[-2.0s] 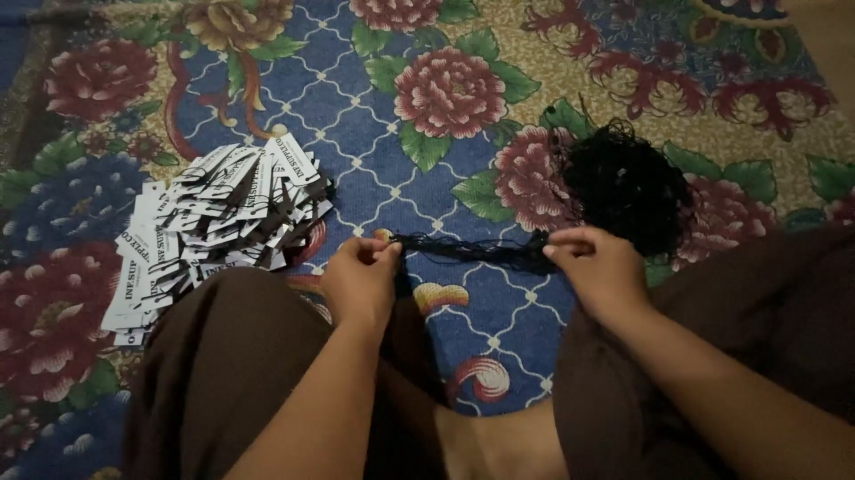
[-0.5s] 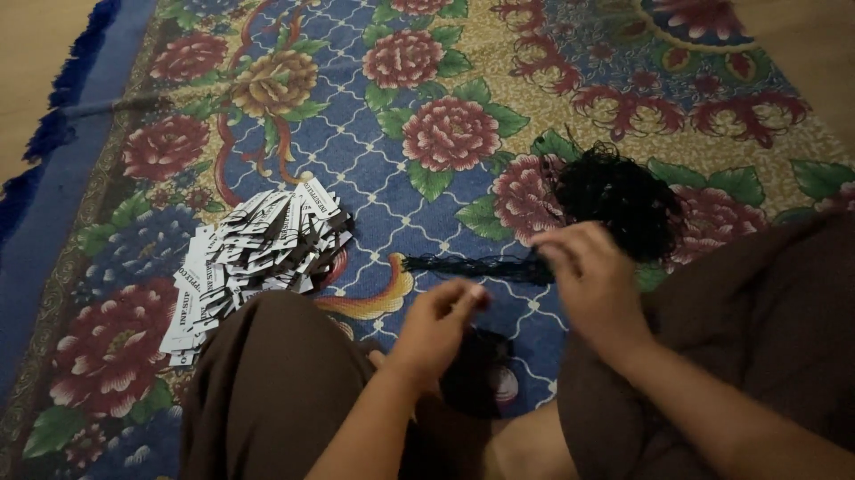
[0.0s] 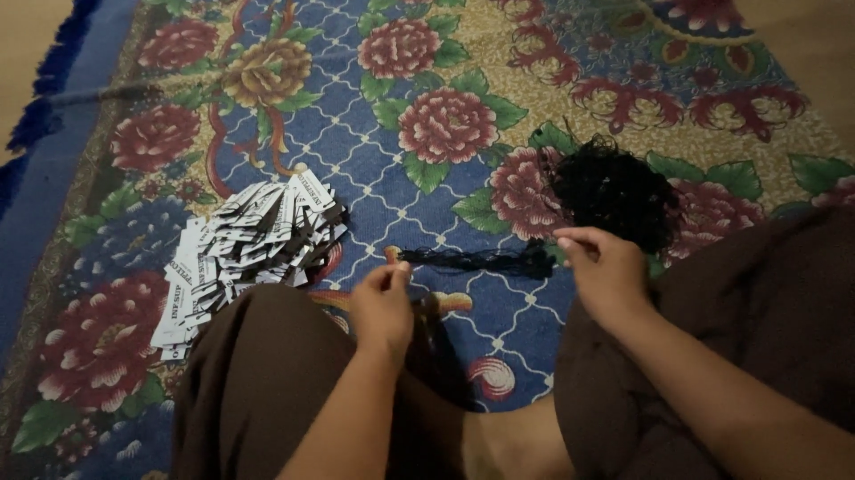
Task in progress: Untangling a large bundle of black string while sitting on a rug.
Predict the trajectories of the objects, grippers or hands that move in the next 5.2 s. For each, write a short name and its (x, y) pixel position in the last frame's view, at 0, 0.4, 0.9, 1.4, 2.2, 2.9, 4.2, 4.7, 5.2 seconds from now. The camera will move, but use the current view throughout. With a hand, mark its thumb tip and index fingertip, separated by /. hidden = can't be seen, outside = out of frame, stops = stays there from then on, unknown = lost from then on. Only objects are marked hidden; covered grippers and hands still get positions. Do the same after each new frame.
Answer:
left hand: (412, 271)/(414, 276) (412, 275)/(404, 280) (400, 259)/(392, 271) (414, 257)/(399, 265) (493, 295)/(495, 295) (510, 316)/(513, 312) (422, 265)/(425, 268) (388, 263)/(385, 268) (488, 292)/(498, 295)
right hand: (566, 247)/(560, 238) (551, 260)/(553, 256) (555, 256)/(554, 250) (578, 245)/(585, 239) (493, 310)/(492, 306) (590, 203)/(584, 212) (518, 267)/(507, 271) (545, 249)/(554, 236) (507, 274)/(507, 263)

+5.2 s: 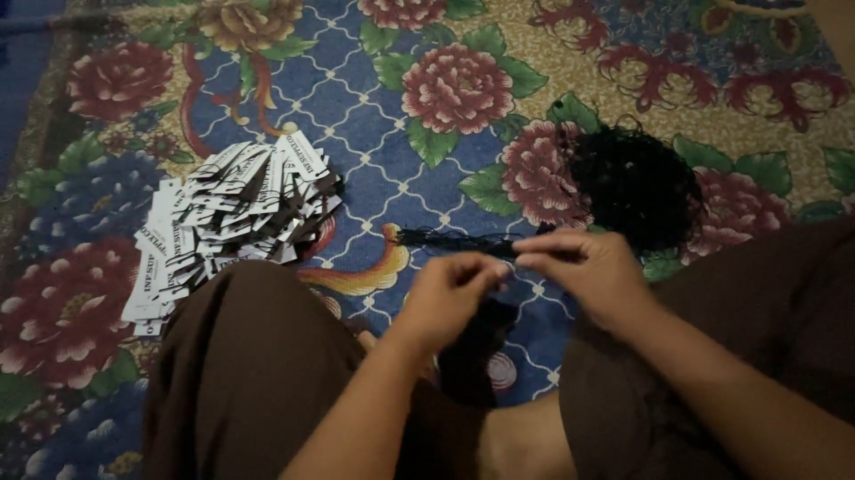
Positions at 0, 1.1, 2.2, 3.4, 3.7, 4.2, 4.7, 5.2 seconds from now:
single black string: hidden hidden (521, 250) (528, 204) (521, 203) (518, 202) (533, 202) (426, 219)
left hand: (498, 281)/(508, 284) (399, 236)/(385, 240) (523, 262)/(518, 250) (427, 190)/(442, 191) (394, 203)/(412, 199) (389, 190)/(400, 180) (464, 136)/(478, 143) (347, 167)/(367, 170)
right hand: (520, 262)/(520, 250) (558, 225)/(569, 218) (530, 253)/(526, 240) (598, 227)/(602, 204) (649, 214)/(654, 197) (664, 216)/(673, 181) (560, 227)/(571, 215) (601, 225)/(588, 214)

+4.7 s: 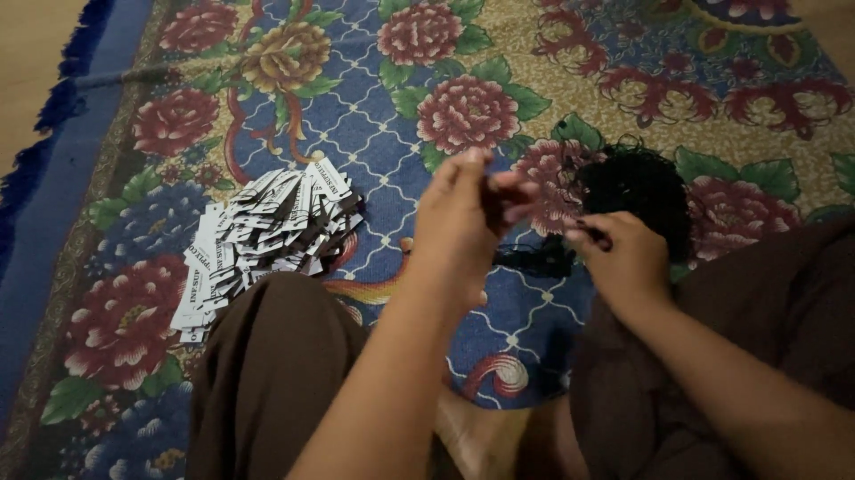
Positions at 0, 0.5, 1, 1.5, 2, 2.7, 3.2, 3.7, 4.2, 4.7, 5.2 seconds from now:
tangled bundle of black string: (633, 191) (633, 191) (652, 170) (670, 181) stops
single black string: (541, 209) (439, 225) (457, 230) (475, 235) (491, 240) (483, 249) (485, 248) hidden hidden hidden hidden
left hand: (472, 148)/(486, 154) (368, 178)/(385, 181) (366, 222)/(384, 222) (429, 231)/(436, 236) (439, 191)/(447, 197) (412, 249)/(406, 247) (415, 248)/(408, 249) (406, 242)/(395, 250) (448, 247)/(433, 239) (518, 284)/(524, 277) (418, 253)/(428, 247)
right hand: (571, 235)/(581, 224) (611, 233)/(599, 223) (650, 231)/(626, 203) (593, 236)/(582, 201) (542, 258)/(531, 258) (558, 259)/(563, 246) (562, 258)/(564, 246) (638, 233)/(653, 227) (586, 220)/(592, 213) (533, 260)/(535, 251) (583, 243)/(582, 242)

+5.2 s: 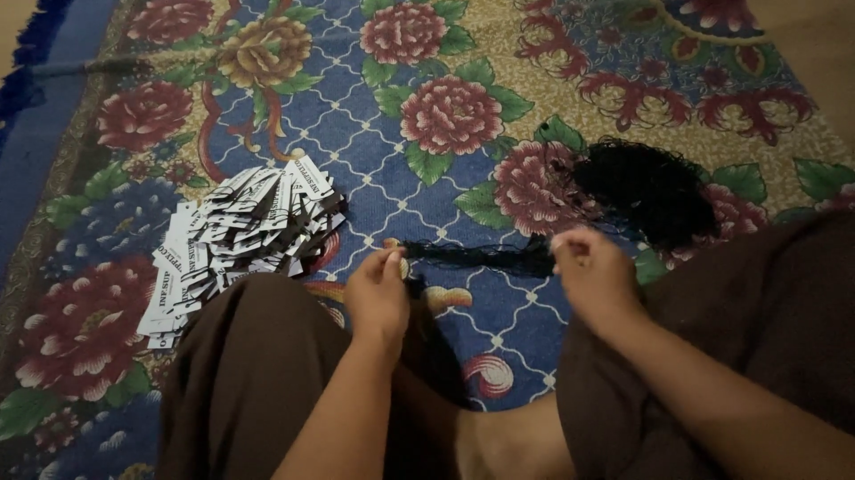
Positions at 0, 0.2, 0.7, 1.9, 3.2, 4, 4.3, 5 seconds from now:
left hand: (397, 258)/(406, 252) (398, 265)/(402, 256) (402, 260)/(397, 253) (415, 270)/(396, 260) (540, 252)/(548, 258) (404, 261)/(407, 262) (399, 255)/(394, 258) (391, 242)/(384, 257)
right hand: (558, 247)/(556, 246) (550, 265)/(546, 263) (546, 258)/(554, 254) (621, 228)/(614, 209) (607, 221)/(604, 213) (572, 243)/(573, 239) (560, 252)/(558, 245) (593, 227)/(602, 218)

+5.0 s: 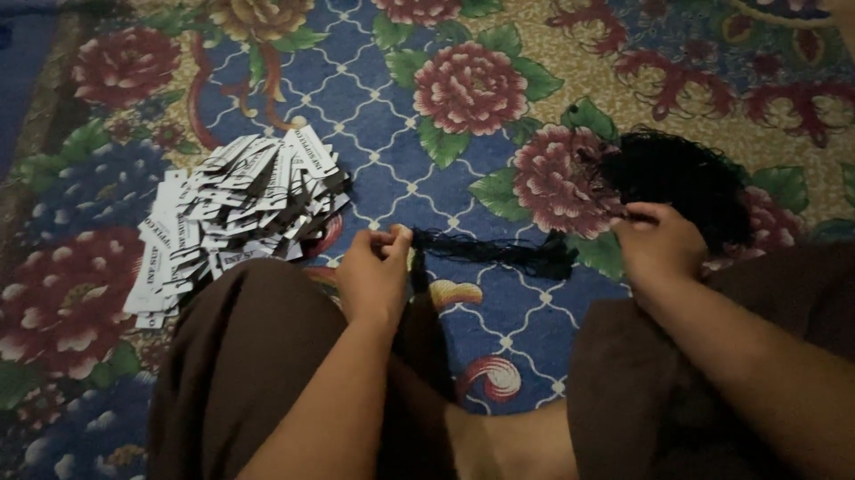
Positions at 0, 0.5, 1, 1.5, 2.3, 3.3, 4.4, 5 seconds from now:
left hand: (402, 235)/(392, 249) (413, 243)/(403, 243) (529, 322)/(534, 292) (473, 278)/(472, 279) (411, 251)/(403, 251) (397, 238)/(384, 249) (495, 280)/(499, 271) (418, 260)/(414, 262)
right hand: (619, 227)/(630, 217) (630, 219)/(639, 212) (536, 309)/(530, 298) (593, 256)/(596, 256) (573, 268)/(572, 267) (620, 217)/(623, 207) (585, 278)/(594, 277) (586, 258)/(586, 255)

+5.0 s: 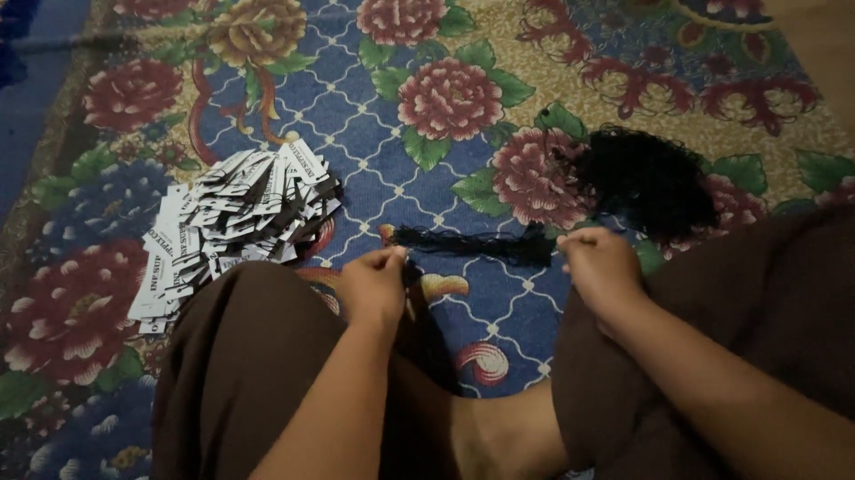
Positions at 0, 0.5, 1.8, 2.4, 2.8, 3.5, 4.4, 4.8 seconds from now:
left hand: (406, 256)/(403, 258) (398, 240)/(388, 244) (464, 241)/(462, 251) (491, 290)/(483, 284) (453, 261)/(439, 249) (399, 243)/(389, 244) (395, 233)/(379, 248) (440, 229)/(426, 231)
right hand: (565, 247)/(566, 245) (544, 253)/(552, 258) (527, 246)/(535, 241) (492, 315)/(492, 312) (519, 270)/(522, 262) (547, 256)/(546, 248) (576, 236)/(577, 230) (552, 221)/(558, 213)

